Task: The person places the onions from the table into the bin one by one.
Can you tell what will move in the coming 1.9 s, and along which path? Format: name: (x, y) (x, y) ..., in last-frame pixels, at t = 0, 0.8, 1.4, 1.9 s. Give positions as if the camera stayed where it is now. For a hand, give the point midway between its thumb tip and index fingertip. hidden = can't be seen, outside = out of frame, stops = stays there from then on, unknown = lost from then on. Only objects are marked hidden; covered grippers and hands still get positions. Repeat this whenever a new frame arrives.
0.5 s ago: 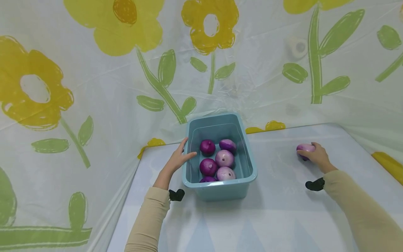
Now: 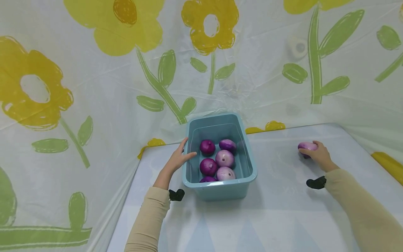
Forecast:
purple onion: (307, 149) (303, 135) (277, 119) (253, 118)
right hand: (308, 145) (302, 130) (274, 116) (252, 116)

